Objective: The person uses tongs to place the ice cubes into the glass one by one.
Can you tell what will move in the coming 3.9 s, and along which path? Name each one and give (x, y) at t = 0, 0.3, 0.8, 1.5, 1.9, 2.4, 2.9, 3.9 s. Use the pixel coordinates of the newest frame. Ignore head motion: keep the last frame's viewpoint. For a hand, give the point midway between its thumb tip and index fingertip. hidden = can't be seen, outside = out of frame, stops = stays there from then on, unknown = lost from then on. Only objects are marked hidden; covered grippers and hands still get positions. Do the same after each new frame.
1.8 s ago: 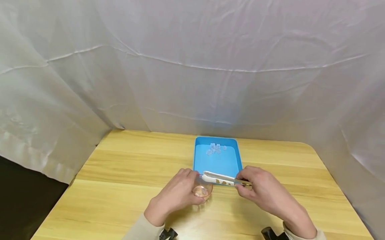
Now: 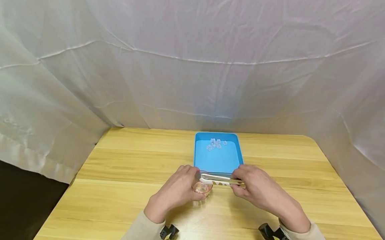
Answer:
white-tipped metal tongs: (221, 180) (221, 180) (221, 180) (221, 180) (221, 180) (224, 176) (229, 161) (224, 150)
clear ice cube: (202, 177) (201, 178) (202, 179) (201, 187) stops
right hand: (234, 184) (234, 184) (234, 184) (234, 184) (234, 184) (237, 181) (241, 168) (235, 156)

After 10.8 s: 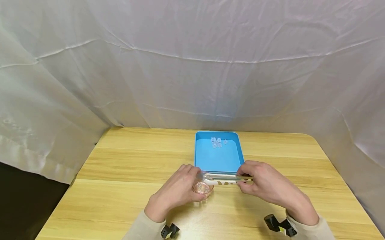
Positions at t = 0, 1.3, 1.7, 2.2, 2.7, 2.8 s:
white-tipped metal tongs: (226, 179) (225, 181) (225, 181) (227, 177) (231, 162) (231, 160)
clear ice cube: (205, 177) (204, 187) (204, 187) hidden hidden hidden
right hand: (238, 181) (238, 183) (238, 182) (241, 180) (243, 168) (243, 166)

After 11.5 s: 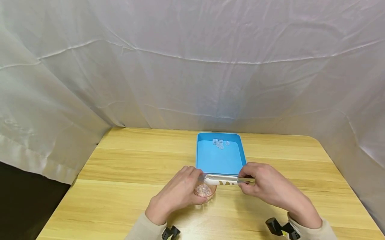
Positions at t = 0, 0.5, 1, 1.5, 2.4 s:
white-tipped metal tongs: (227, 180) (226, 182) (227, 182) (228, 180) (233, 162)
clear ice cube: (206, 179) (205, 181) (205, 188) hidden hidden
right hand: (241, 183) (240, 184) (240, 184) (242, 183) (245, 168)

